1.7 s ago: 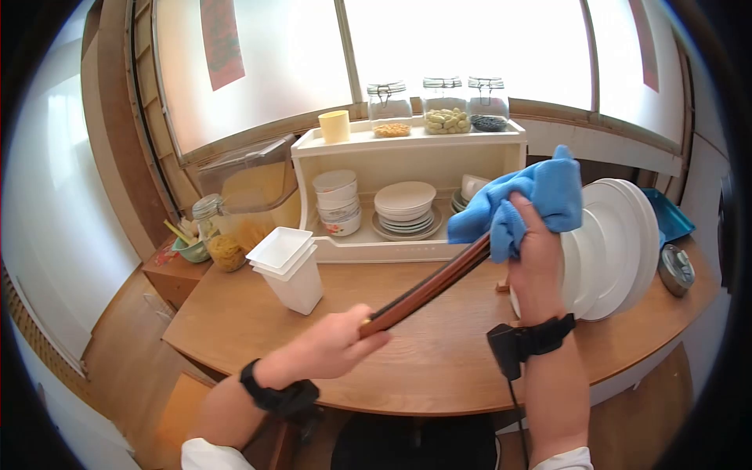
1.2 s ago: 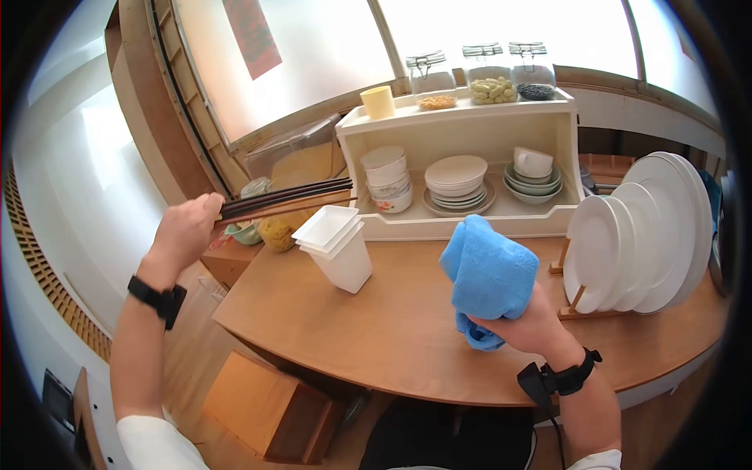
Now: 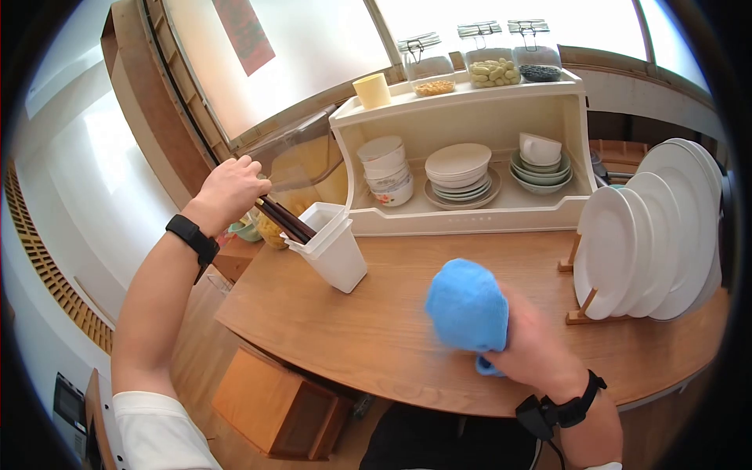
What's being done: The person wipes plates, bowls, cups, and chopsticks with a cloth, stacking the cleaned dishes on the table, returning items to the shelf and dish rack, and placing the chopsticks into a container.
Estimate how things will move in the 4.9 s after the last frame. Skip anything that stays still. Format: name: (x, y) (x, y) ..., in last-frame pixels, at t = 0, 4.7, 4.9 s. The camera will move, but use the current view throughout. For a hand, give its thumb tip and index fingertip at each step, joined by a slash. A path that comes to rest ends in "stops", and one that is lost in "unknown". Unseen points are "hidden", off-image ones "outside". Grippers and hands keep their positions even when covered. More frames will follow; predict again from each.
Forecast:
blue cloth: (468, 308) (527, 287) (527, 287)
bunch of brown and black chopsticks: (286, 220) (333, 280) (321, 306)
white plastic container: (329, 248) (329, 248) (320, 262)

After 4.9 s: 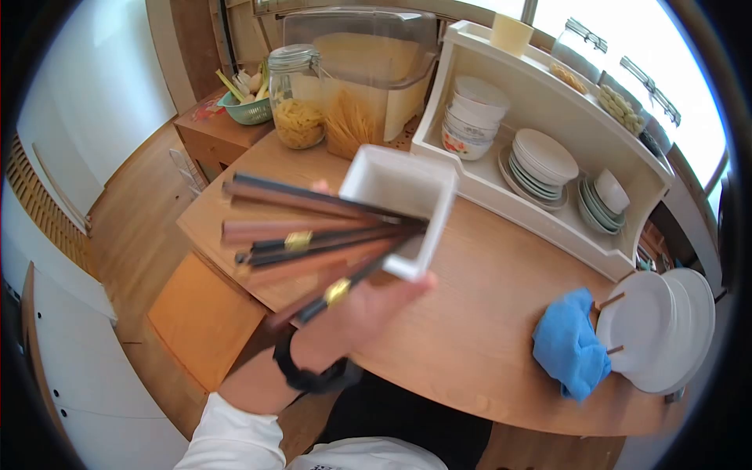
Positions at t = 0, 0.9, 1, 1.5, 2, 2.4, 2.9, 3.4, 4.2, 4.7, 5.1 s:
bunch of brown and black chopsticks: (327, 241) (575, 268) (575, 268) (575, 268) (575, 268) (575, 268) (575, 268) (575, 268) (575, 268) (580, 273) (572, 270)
white plastic container: (397, 209) (453, 210) (450, 208) (461, 214) (413, 181) (371, 176) (352, 179) (364, 176) stops
black oblong plastic tray: hidden (552, 241) (540, 242) (515, 338) (508, 333) (519, 370) hidden hidden hidden hidden hidden
left hand: (427, 275)/(377, 194) (492, 227)/(477, 174) (492, 227)/(477, 173) (494, 234)/(480, 173) (445, 207)/(429, 144) (400, 210)/(381, 153) (362, 230)/(345, 183) (588, 245)/(592, 218) (573, 217)/(569, 219) (599, 278)/(596, 271) (600, 298)/(602, 279)
right hand: outside (555, 250)/(540, 257) (546, 256)/(533, 264) (539, 340)/(542, 337) (534, 337)/(537, 335) (546, 375)/(555, 373) outside outside outside outside/(468, 466) outside/(464, 464)

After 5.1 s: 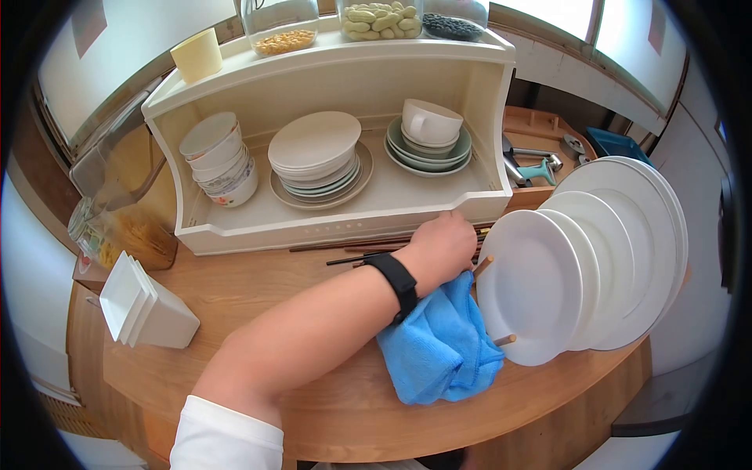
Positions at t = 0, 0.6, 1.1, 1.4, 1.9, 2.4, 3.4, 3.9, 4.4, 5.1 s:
bunch of brown and black chopsticks: (417, 247) (424, 249) (422, 248) (419, 251) (390, 262) (406, 262) (417, 253) (379, 267) (396, 269) (371, 270)
left hand: (468, 265)/(462, 239) (459, 268)/(451, 233) (459, 267)/(448, 236) (454, 269)/(445, 241) (357, 292)/(338, 262) (348, 284)/(356, 275) (403, 275)/(392, 254) (356, 288)/(352, 269) (367, 291)/(359, 272) (342, 294)/(337, 279)
right hand: (460, 458)/(458, 445) (458, 454)/(456, 448) (465, 468)/(468, 455) (466, 425)/(459, 407) (444, 245)/(446, 242) (461, 265)/(447, 234) (425, 250)/(422, 252) (390, 279)/(380, 260) (424, 269)/(418, 263) (385, 273)/(385, 268)

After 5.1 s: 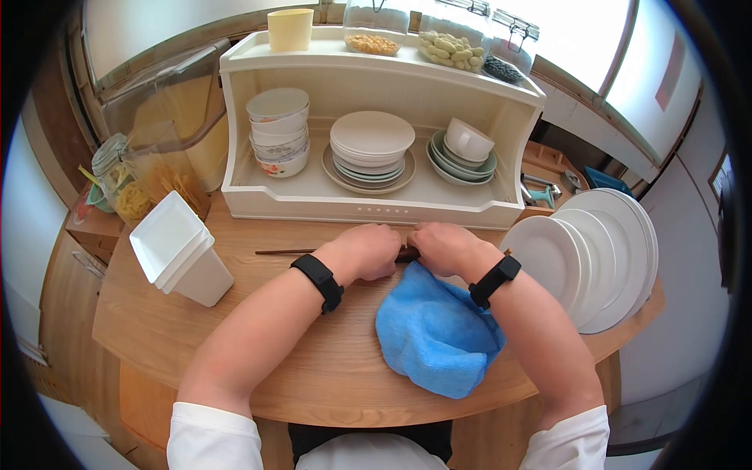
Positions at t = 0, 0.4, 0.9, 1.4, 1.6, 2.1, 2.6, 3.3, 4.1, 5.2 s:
bunch of brown and black chopsticks: (407, 253) (402, 252) (401, 254) (402, 256) (398, 254) (396, 230) (399, 180) (375, 116) (322, 148) (264, 148)
left hand: (388, 267)/(382, 254) (394, 262)/(385, 250) (393, 267)/(387, 254) (398, 268)/(393, 257) (396, 268)/(391, 252) (390, 246)/(381, 242) (390, 202)/(370, 210) (359, 177)/(335, 204) (364, 142)/(372, 171) (297, 148)/(317, 160)
right hand: (424, 254)/(423, 251) (416, 252)/(419, 248) (416, 254)/(418, 251) (414, 257)/(416, 252) (411, 251)/(414, 248) (397, 231)/(406, 229) (437, 149)/(440, 140) (527, 6)/outside (362, 274)/(373, 238) (459, 268)/(460, 271)

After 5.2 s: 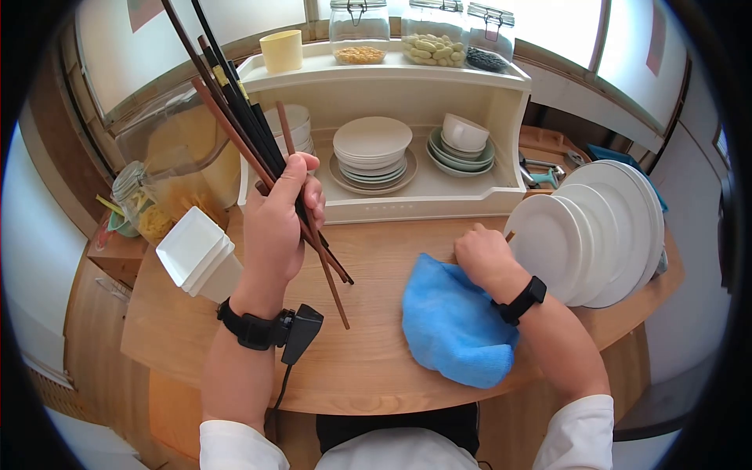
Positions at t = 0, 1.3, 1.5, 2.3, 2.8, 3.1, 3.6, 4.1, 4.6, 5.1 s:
blue cloth: (458, 322) (458, 322) (458, 322) (458, 322) (449, 347) (589, 28) (448, 69) (387, 106) (342, 106) (360, 227)
bunch of brown and black chopsticks: (268, 159) (295, 151) (322, 131) (317, 139) (282, 138) (392, 148) (359, 264) (367, 284) (375, 304) (249, 156)
left hand: (296, 155)/(314, 164) (345, 187)/(351, 180) (374, 224)/(373, 192) (361, 201)/(357, 189) (321, 196)/(321, 207) (374, 263)/(359, 251) (391, 264)/(389, 214) (419, 268)/(403, 193) (405, 233)/(400, 179) (268, 125)/(290, 162)
right hand: (466, 254)/(467, 258) (358, 232)/(416, 109) (283, 225)/(363, 81) (301, 199)/(321, 121) (444, 356)/(431, 309) (640, 44)/(628, 8) (476, 67)/(421, 5) (366, 93)/(344, 48) (317, 62)/(324, 62) (367, 202)/(369, 148)

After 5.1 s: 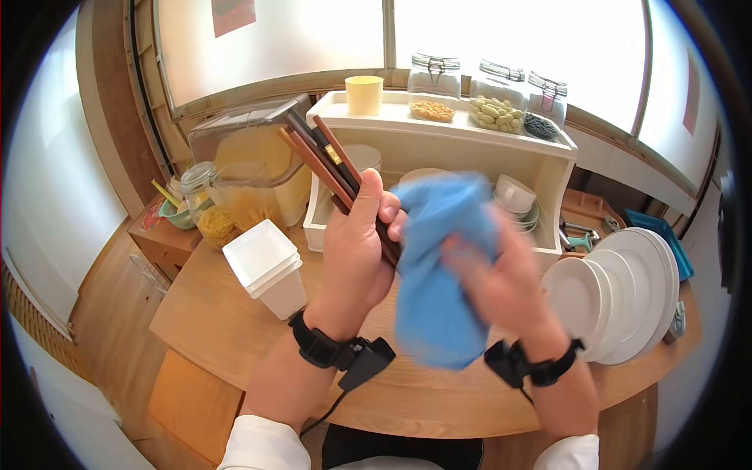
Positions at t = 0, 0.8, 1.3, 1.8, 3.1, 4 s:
blue cloth: (443, 266) (401, 351) (392, 353) (392, 344) (409, 353) (399, 407)
bunch of brown and black chopsticks: (353, 194) (358, 249) (341, 249) (344, 242) (352, 265) (310, 365)
left hand: (373, 173)/(384, 205) (331, 198)/(323, 177) (293, 174)/(291, 145) (297, 192)/(318, 171) (328, 202)/(312, 182) (175, 301)/(189, 288)
right hand: (446, 248)/(450, 208) (394, 347)/(386, 309) (385, 345)/(371, 307) (381, 328)/(368, 300) (392, 356)/(403, 303) (405, 428)/(363, 387)

